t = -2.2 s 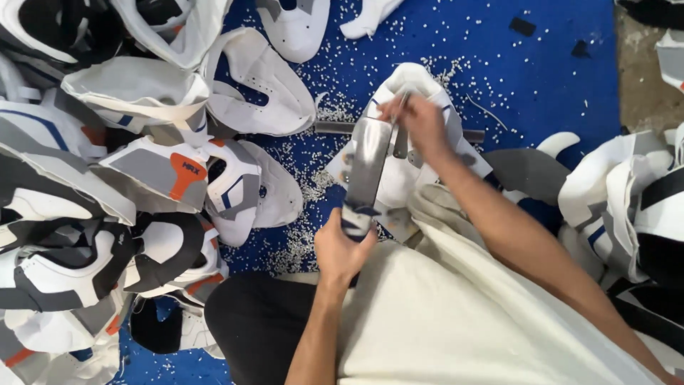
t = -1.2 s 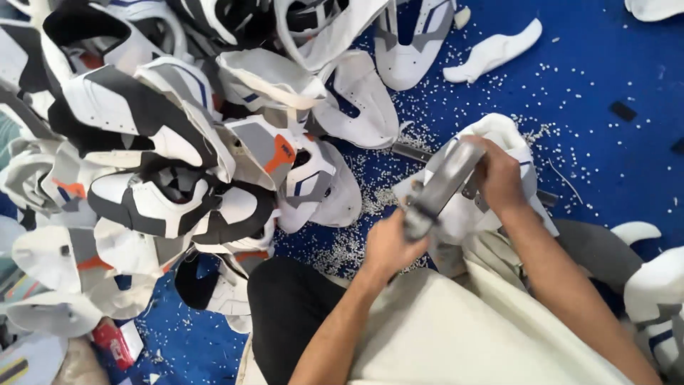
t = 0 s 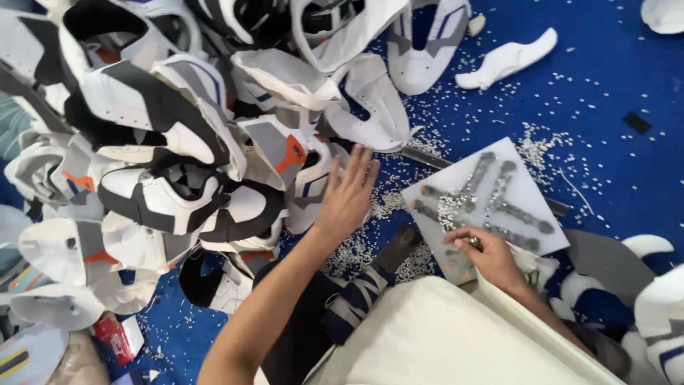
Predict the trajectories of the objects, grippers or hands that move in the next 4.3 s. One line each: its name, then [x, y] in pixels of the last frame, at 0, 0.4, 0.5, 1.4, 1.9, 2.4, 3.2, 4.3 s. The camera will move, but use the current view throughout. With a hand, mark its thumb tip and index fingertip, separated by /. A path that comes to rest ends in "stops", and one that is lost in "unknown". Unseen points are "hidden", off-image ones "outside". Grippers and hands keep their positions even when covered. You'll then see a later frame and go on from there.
thin metal hole punch: [470, 242] [485, 240] [489, 243] [476, 251] [650, 224] hidden hidden [554, 210]
white shoe upper with blue stripes: [313, 187] [308, 185] [293, 178] [243, 131] [262, 124] stops
black and white shoe upper: hidden hidden hidden hidden outside outside [534, 88] [500, 182]
left hand: [363, 190]/[367, 153] [303, 147]/[317, 130] [286, 136]/[296, 122] [297, 149]/[294, 126] [403, 264]/[402, 234] [488, 263]/[483, 206] [499, 116]/[526, 91] [394, 286]/[382, 244]
right hand: [459, 240]/[450, 237] [470, 241]/[461, 237] [472, 245]/[463, 240] [461, 250]/[455, 244] [634, 210]/[637, 202] outside [562, 129]/[564, 96] [546, 207]/[540, 200]

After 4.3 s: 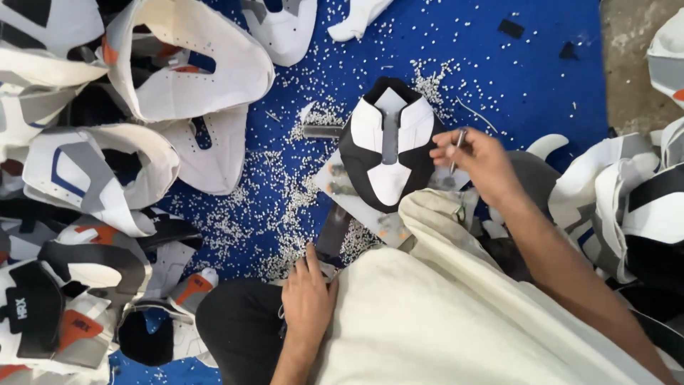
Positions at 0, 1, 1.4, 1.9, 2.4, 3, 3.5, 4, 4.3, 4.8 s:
flat metal striking bar with wrapped handle: [326, 248] [326, 248] [326, 248] [323, 245] [293, 233] [334, 212] [375, 187] [377, 182] [350, 254] [347, 243]
thin metal hole punch: [456, 150] [476, 130] [484, 123] [412, 145] [408, 147] [412, 131] [409, 137] [415, 127] [418, 121] [419, 108]
left hand: [336, 275]/[310, 240] [345, 147]/[330, 141] [329, 200]/[303, 169] [330, 277]/[305, 256] [331, 305]/[294, 268] [361, 265]/[336, 259] [380, 241]/[360, 225] [383, 234]/[362, 216] [379, 234]/[356, 222] [383, 232]/[355, 222]
right hand: [448, 148]/[441, 144] [475, 151]/[467, 136] [471, 123]/[469, 118] [404, 146]/[402, 145] [400, 154]/[399, 152] [409, 130]/[403, 133] [410, 145]/[404, 144] [414, 138]/[407, 137] [411, 127]/[403, 124] [413, 112]/[408, 114]

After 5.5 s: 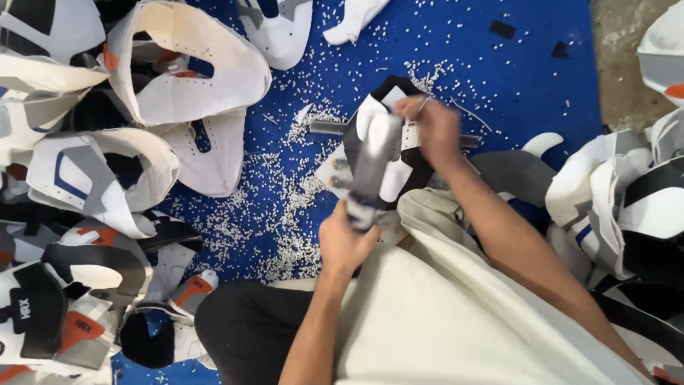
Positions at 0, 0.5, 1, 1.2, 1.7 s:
flat metal striking bar with wrapped handle: [372, 171] [261, 265] [350, 200] [313, 218] [351, 193]
thin metal hole punch: [420, 106] [380, 136] stops
left hand: [380, 222]/[356, 211] [349, 305]/[314, 282] [367, 242]/[345, 237] [359, 266]/[326, 254] [365, 233]/[342, 226]
right hand: [415, 108]/[411, 104] [375, 137]/[368, 139] [387, 131]/[378, 133] [380, 122]/[373, 125] [385, 129]/[376, 127]

